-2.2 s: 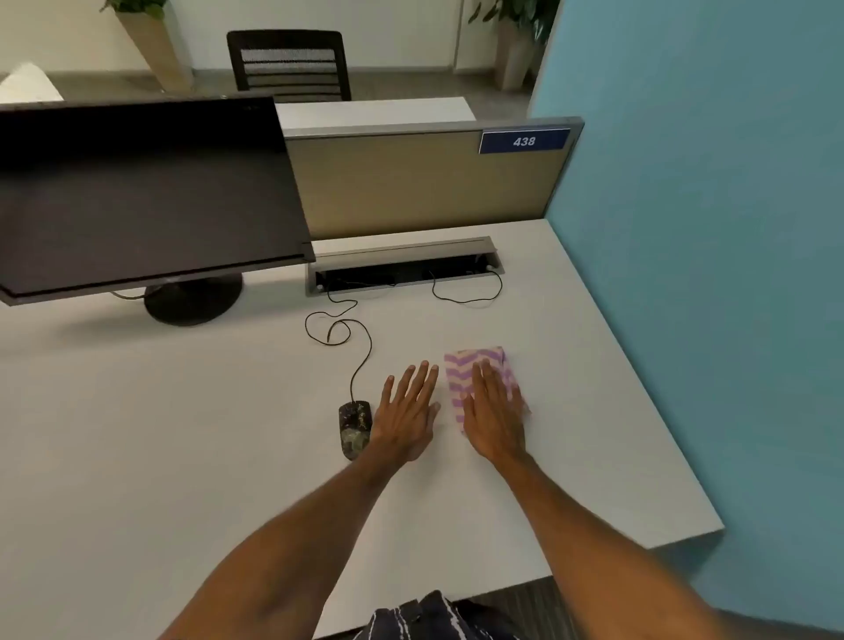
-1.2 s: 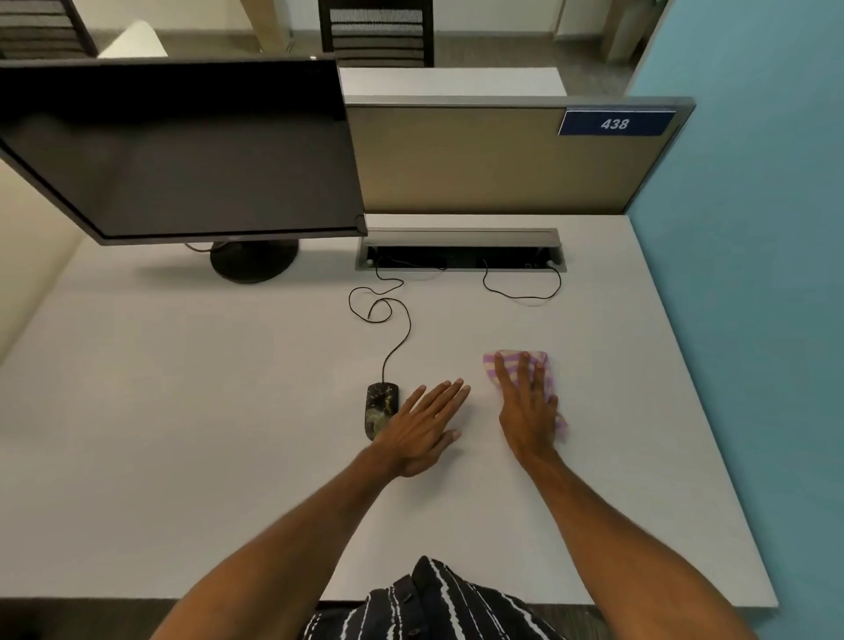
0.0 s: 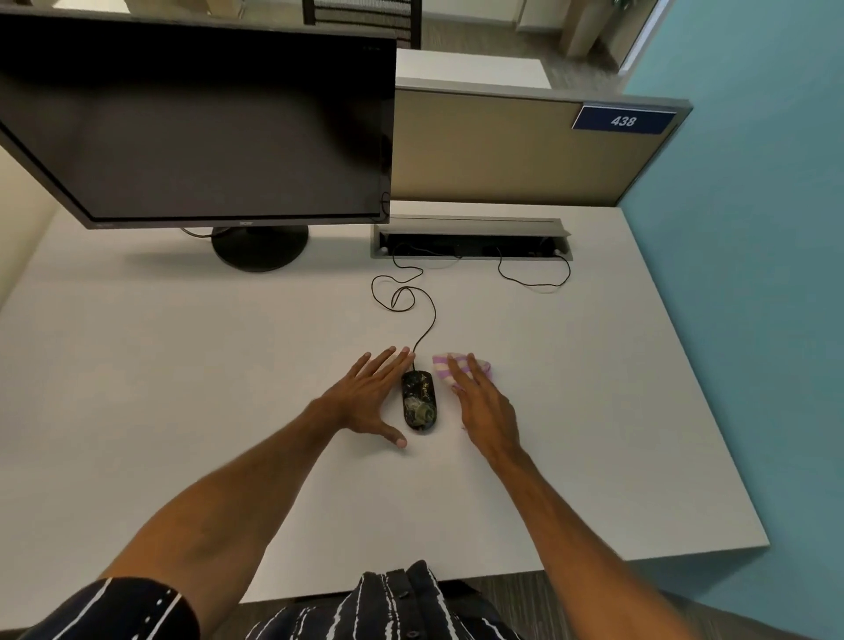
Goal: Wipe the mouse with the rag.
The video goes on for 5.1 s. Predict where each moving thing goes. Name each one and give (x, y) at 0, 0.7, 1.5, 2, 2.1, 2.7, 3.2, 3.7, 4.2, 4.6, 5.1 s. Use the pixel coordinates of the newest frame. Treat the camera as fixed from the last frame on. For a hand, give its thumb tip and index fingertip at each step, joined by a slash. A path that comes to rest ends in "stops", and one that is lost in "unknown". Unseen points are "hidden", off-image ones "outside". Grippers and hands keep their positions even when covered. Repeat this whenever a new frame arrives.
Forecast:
pink and white striped rag: (463, 371) (443, 363) (444, 358) (455, 365) (443, 362) (440, 360) (450, 362) (452, 381) (445, 384) (438, 365) (452, 373)
left hand: (409, 442)/(410, 351) (392, 435)/(411, 350) (402, 400)/(410, 351) (403, 404)/(412, 354) (403, 403)/(410, 353) (403, 391)/(410, 353) stops
right hand: (463, 395)/(455, 356) (448, 390)/(432, 353) (436, 389)/(429, 352) (450, 381)/(440, 351) (441, 384)/(428, 351) (439, 382)/(430, 350) (449, 385)/(441, 352) (454, 410)/(447, 371) (451, 411)/(436, 375) (441, 387)/(429, 355) (456, 398)/(446, 364)

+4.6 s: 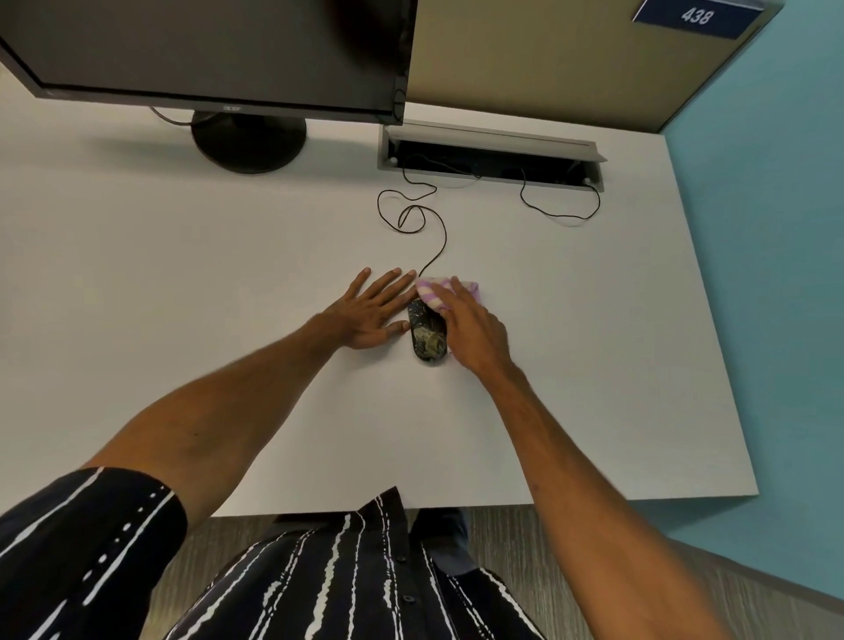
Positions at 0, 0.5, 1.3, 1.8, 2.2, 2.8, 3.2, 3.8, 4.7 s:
pink and white striped rag: (448, 294) (465, 304) (454, 314) (479, 322) (463, 361) (461, 371) (456, 348) (447, 328) (454, 371)
right hand: (449, 318)/(439, 283) (466, 330)/(458, 293) (458, 346)/(447, 302) (479, 357)/(477, 316) (470, 400)/(459, 356) (477, 415)/(455, 371) (469, 390)/(450, 346) (464, 367)/(439, 324) (474, 416)/(447, 374)

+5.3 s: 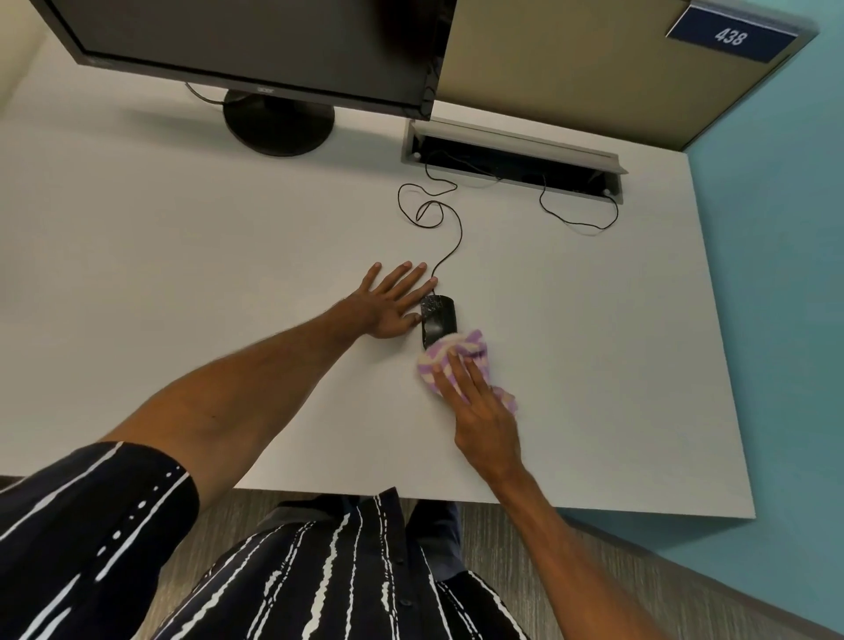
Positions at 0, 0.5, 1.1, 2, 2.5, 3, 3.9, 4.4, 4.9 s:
pink and white striped rag: (455, 363) (448, 325) (458, 322) (451, 341) (454, 363) (460, 349) (451, 316) (464, 310) (458, 335)
right hand: (473, 409)/(443, 365) (460, 368)/(434, 326) (470, 363)/(443, 322) (464, 389)/(436, 342) (464, 408)/(439, 361) (473, 399)/(446, 349) (442, 357)/(430, 309) (456, 350)/(454, 304) (463, 363)/(449, 328)

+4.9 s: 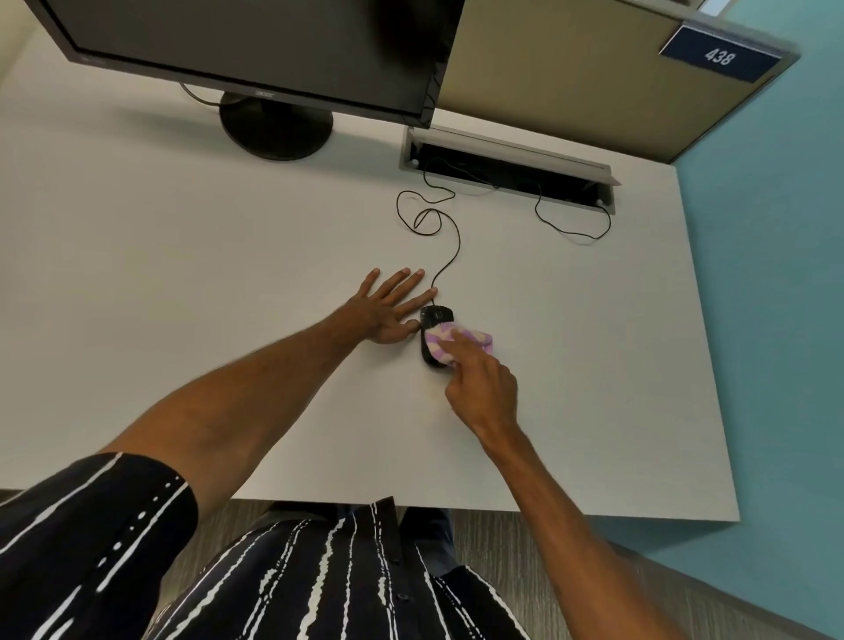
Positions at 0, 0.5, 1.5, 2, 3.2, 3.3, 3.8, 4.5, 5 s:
pink and white striped rag: (458, 343) (453, 312) (458, 305) (479, 298) (462, 359) (464, 369) (450, 303) (449, 352) (447, 304)
right hand: (462, 371)/(449, 336) (432, 344)/(437, 304) (447, 329)/(441, 299) (478, 328)/(459, 294) (479, 403)/(443, 366) (484, 411)/(446, 379) (432, 330)/(423, 300) (456, 398)/(430, 365) (443, 339)/(425, 304)

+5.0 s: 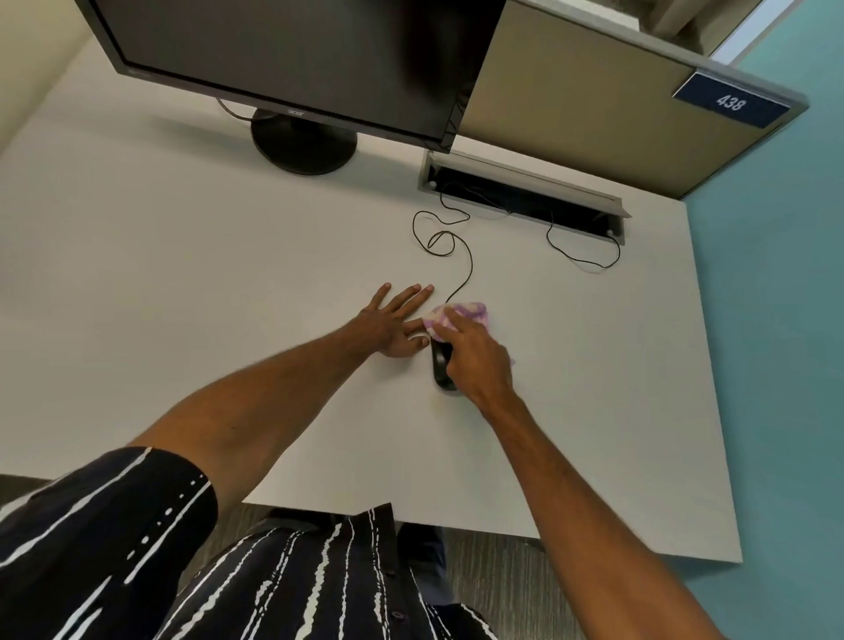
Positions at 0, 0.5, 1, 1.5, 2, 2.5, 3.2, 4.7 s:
pink and white striped rag: (456, 322) (474, 375) (455, 330) (461, 405) (452, 367) (469, 394) (499, 351) (489, 343)
right hand: (451, 356)/(435, 321) (489, 418)/(464, 378) (455, 368)/(435, 329) (478, 449)/(447, 413) (460, 416)/(431, 379) (482, 431)/(455, 397) (506, 383)/(481, 346) (506, 359)/(469, 334)

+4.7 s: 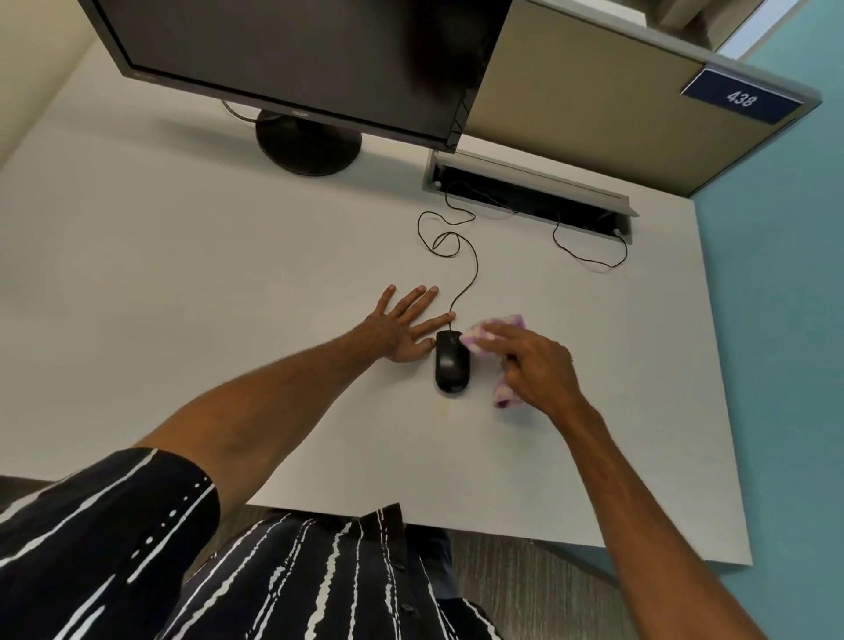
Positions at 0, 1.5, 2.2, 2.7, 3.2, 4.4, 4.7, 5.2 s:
pink and white striped rag: (496, 346) (461, 360) (516, 343) (468, 336) (485, 396) (487, 371) (463, 332) (453, 380)
right hand: (513, 361)/(475, 336) (471, 412)/(440, 373) (517, 375)/(507, 340) (467, 362)/(467, 328) (497, 424)/(483, 392) (492, 401)/(482, 367) (450, 360)/(437, 332) (451, 421)/(430, 400)

